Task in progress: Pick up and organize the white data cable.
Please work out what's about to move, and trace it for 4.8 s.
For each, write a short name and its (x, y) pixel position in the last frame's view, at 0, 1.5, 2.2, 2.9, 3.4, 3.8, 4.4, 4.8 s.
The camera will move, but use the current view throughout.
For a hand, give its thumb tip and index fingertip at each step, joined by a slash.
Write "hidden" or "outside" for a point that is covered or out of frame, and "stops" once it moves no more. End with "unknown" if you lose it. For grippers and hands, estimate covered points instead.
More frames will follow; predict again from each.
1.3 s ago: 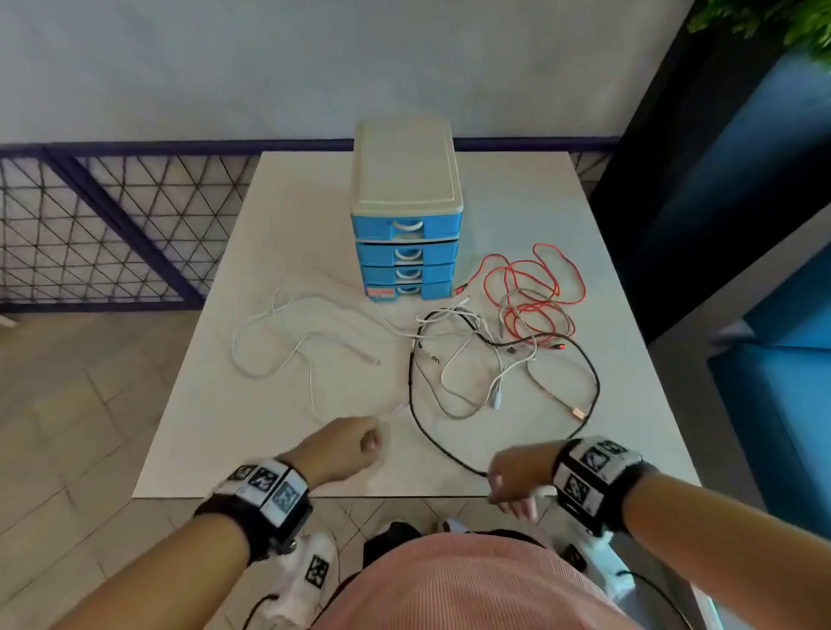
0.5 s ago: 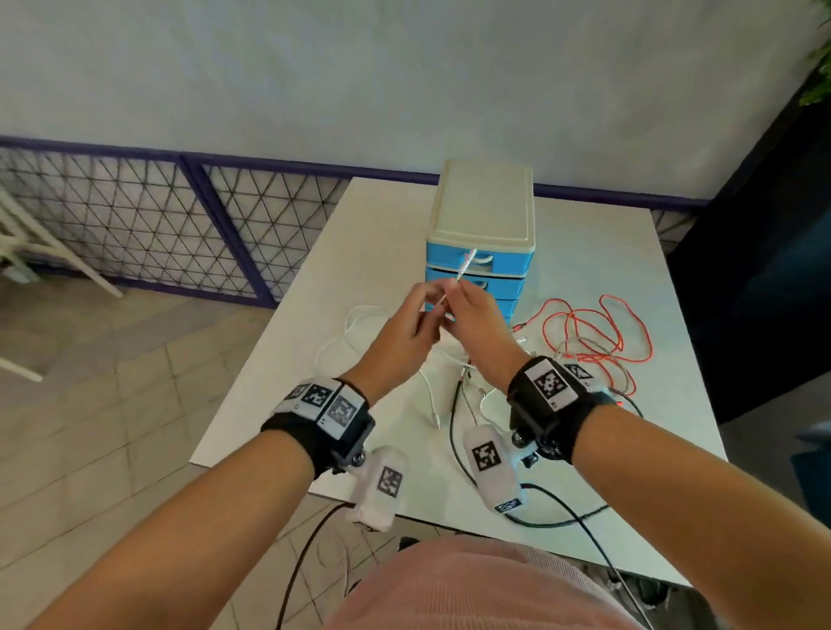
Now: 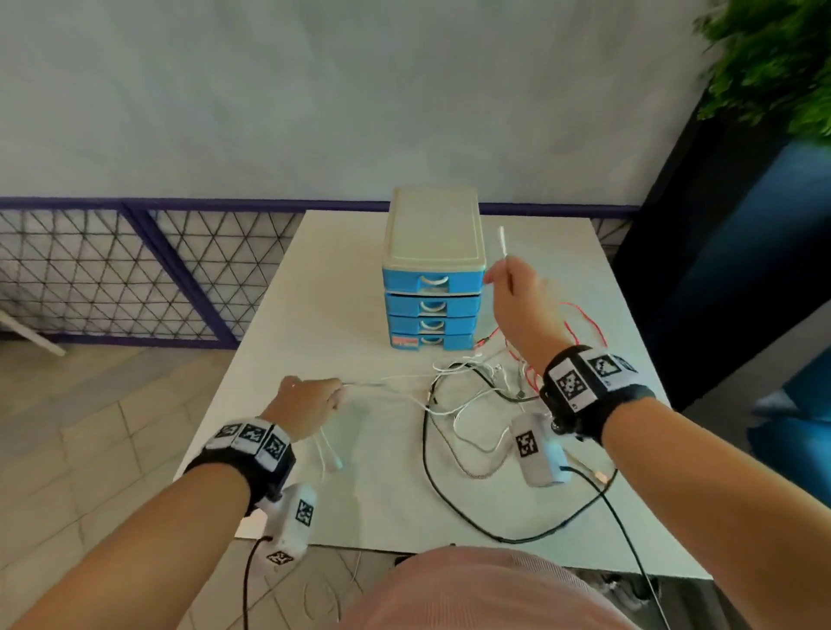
white data cable: (390, 379) (380, 223) (362, 239) (351, 257) (466, 337) (465, 350) (428, 306) (425, 321)
white data cable: (328, 383) (328, 383) (328, 383) (328, 383) (387, 404) (389, 402) (380, 401) (399, 352)
left hand: (327, 391)/(328, 409) (345, 267)/(353, 284) (326, 250)/(347, 267) (326, 253)/(326, 273) (344, 381)/(339, 390) (350, 361)/(350, 362) (350, 338)/(344, 341) (381, 253)/(389, 257)
right hand: (500, 267)/(486, 278) (451, 315)/(462, 330) (464, 330)/(476, 344) (444, 282)/(426, 296) (459, 309)/(445, 316) (465, 306)/(451, 313) (493, 195)/(470, 220) (413, 260)/(390, 279)

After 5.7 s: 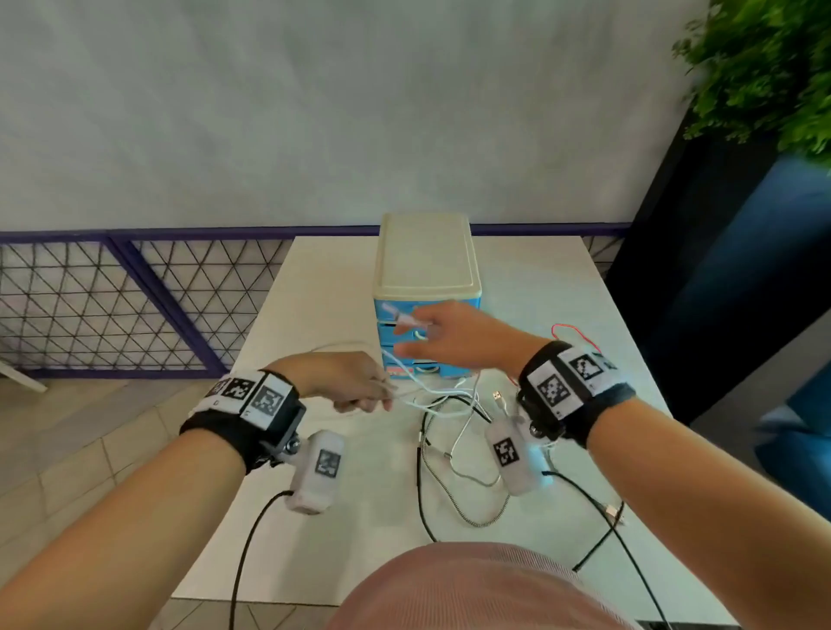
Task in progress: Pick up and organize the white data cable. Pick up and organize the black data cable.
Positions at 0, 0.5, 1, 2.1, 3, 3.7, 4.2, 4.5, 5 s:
white data cable: (409, 370) (393, 319) (434, 267) (330, 388) (448, 350) (454, 348) (412, 324) (424, 287) (423, 152)
white data cable: (435, 405) (416, 367) (421, 347) (349, 423) (423, 417) (453, 352) (435, 314) (424, 292) (420, 175)
black data cable: (419, 474) (419, 474) (419, 474) (382, 427) (392, 421) (413, 370) (360, 388) (372, 330) (378, 225)
left hand: (386, 392)/(386, 407) (361, 334)/(354, 363) (315, 368)/(308, 396) (355, 506)/(361, 496) (464, 351)/(461, 358) (418, 379)/(405, 401) (423, 328)/(417, 349) (363, 349)/(344, 370) (366, 232)/(378, 256)
right hand: (393, 348)/(406, 345) (448, 291)/(457, 313) (544, 217)/(545, 243) (448, 302)/(435, 326) (479, 239)/(467, 256) (567, 198)/(547, 217) (440, 321)/(457, 335) (541, 232)/(542, 251) (519, 259)/(519, 277)

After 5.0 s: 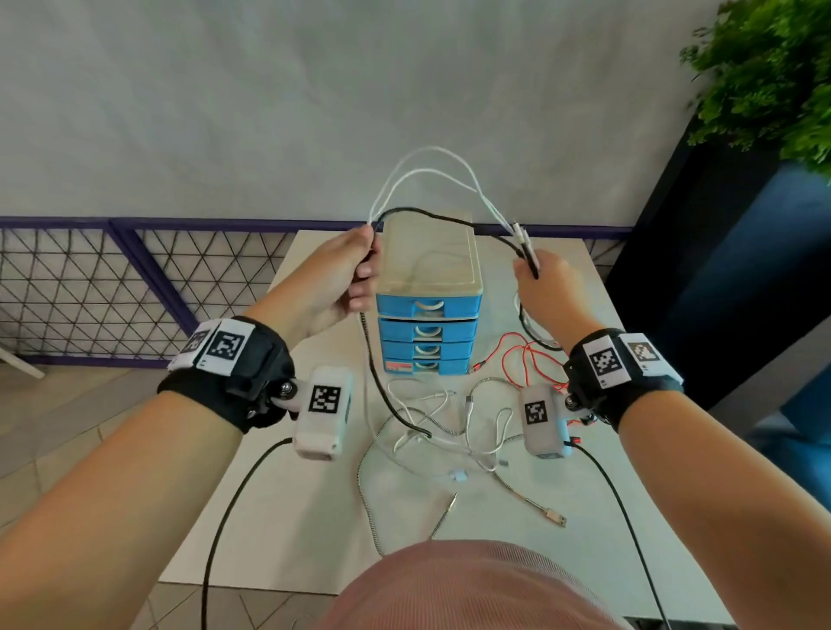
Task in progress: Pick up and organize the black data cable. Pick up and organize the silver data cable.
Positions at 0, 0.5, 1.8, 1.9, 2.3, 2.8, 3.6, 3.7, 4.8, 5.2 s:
white data cable: (428, 148) (399, 163) hidden hidden (337, 372) hidden hidden hidden hidden (441, 228)
black data cable: (383, 218) (380, 189) (370, 400) (420, 409) (356, 394) (366, 392) (400, 404) (435, 350) (418, 290) (414, 256)
silver braided data cable: (364, 491) (364, 491) (364, 491) (364, 491) (432, 540) (432, 512) (437, 465) (432, 446) (404, 356) (433, 256)
left hand: (370, 225)/(382, 250) (330, 169)/(352, 191) (369, 352)/(362, 360) (407, 394)/(395, 409) (465, 490)/(449, 497) (463, 494)/(453, 488) (467, 298)/(481, 324) (471, 349)/(458, 368) (422, 286)/(415, 306) (377, 322)/(371, 334)
right hand: (520, 257)/(520, 275) (501, 284)/(504, 304) (518, 275)/(510, 278) (515, 273)/(507, 279) (490, 305)/(484, 314) (515, 319)/(504, 328) (444, 215)/(435, 227) (480, 194)/(472, 204) (416, 311)/(445, 318) (508, 212)/(510, 234)

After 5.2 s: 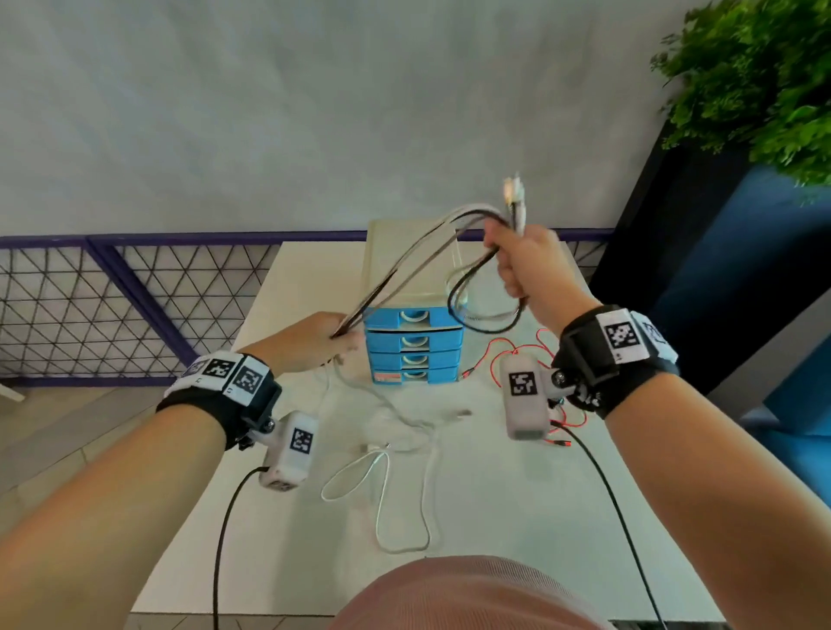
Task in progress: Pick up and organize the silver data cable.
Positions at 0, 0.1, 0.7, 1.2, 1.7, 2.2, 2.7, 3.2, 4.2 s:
white data cable: (422, 240) (445, 217) (412, 126) (410, 334) (399, 400) (398, 404) (393, 408) (405, 391) (429, 359)
white data cable: hidden (451, 220) (400, 142) hidden hidden hidden hidden hidden hidden
black data cable: (396, 269) (412, 256) (361, 150) (387, 325) (350, 394) (349, 395) (361, 413) (379, 425) (374, 385)
silver braided data cable: (409, 275) (412, 278) (368, 192) (390, 419) (360, 430) (356, 432) (374, 446) (396, 478) (367, 413)
thin white data cable: (383, 500) (383, 500) (383, 500) (383, 500) (383, 500) (328, 514) (358, 519) (377, 410) (333, 471)
left hand: (362, 336)/(356, 348) (348, 355)/(342, 371) (332, 235)/(333, 259) (267, 311)/(253, 278) (279, 494)/(279, 494) (284, 489)/(266, 488) (300, 396)/(302, 392) (401, 249)/(394, 264) (315, 417)/(318, 421)
right hand: (487, 223)/(490, 244) (516, 202)/(515, 225) (474, 247)/(475, 273) (428, 328)/(445, 326) (451, 300)/(440, 313) (437, 303)/(430, 321) (431, 285)/(419, 307) (404, 273)/(389, 296) (547, 167)/(523, 190)

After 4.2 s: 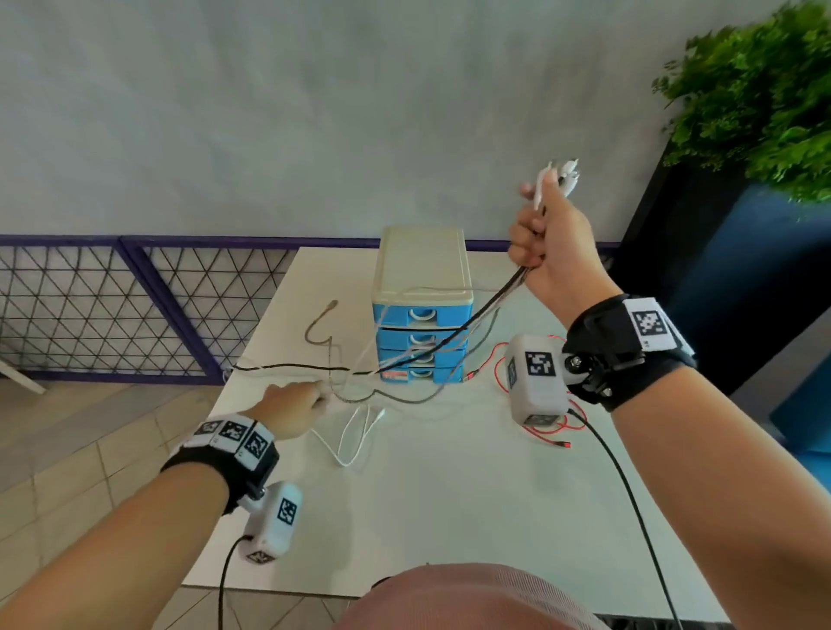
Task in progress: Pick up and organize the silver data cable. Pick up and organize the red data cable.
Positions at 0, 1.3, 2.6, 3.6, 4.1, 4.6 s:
white data cable: (435, 348) hidden (447, 356) (413, 398) (404, 388) (410, 384)
black data cable: (383, 370) (430, 404) (436, 444) (423, 435) (406, 429) (418, 417)
silver braided data cable: (377, 392) (442, 417) (422, 420) (389, 426) (326, 357) (311, 359)
thin white data cable: (344, 442) (371, 380) hidden (403, 379) (404, 342) (397, 363)
left hand: (326, 404)/(329, 408) (438, 239)/(457, 264) (439, 363)/(461, 335) (437, 316)/(451, 321) (436, 318)/(445, 326) (438, 302)/(450, 307)
right hand: (548, 175)/(525, 195) (450, 242)/(440, 263) (446, 322)/(447, 328) (464, 384)/(453, 385) (484, 392)/(476, 379) (458, 292)/(443, 300)

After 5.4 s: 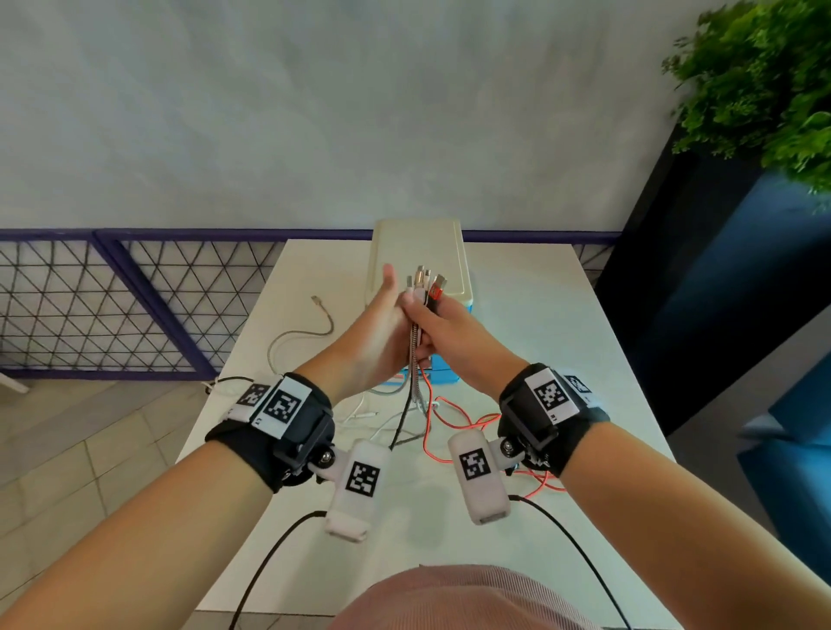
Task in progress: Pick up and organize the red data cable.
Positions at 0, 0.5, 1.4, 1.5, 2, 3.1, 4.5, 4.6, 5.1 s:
white data cable: hidden hidden (452, 339) (449, 337) (463, 384) (407, 341) (409, 336) (423, 316) (454, 330)
black data cable: (403, 418) (376, 415) (438, 337) (437, 334) (453, 383) (397, 341) (402, 343) (415, 324) (444, 315)
silver braided data cable: (275, 342) (274, 346) (353, 414) (347, 410) (338, 391) (397, 346) (395, 348) (412, 329) (462, 341)
red data cable: (465, 426) (499, 479) (487, 473) (474, 466) (433, 473) (412, 455) (432, 470) (441, 472) (441, 452)
left hand: (402, 267)/(454, 301) (451, 325)/(442, 357) (418, 335)/(418, 373) (414, 327)/(408, 367) (436, 358)/(396, 373) (409, 305)/(397, 369) (396, 330)/(385, 365) (402, 324)/(394, 354) (402, 337)/(408, 335)
right hand: (404, 294)/(398, 310) (456, 258)/(444, 283) (529, 220)/(511, 245) (530, 222)/(514, 247) (442, 276)/(432, 297) (420, 317)/(405, 324) (455, 316)/(456, 331) (457, 309)/(458, 324) (465, 265)/(445, 315)

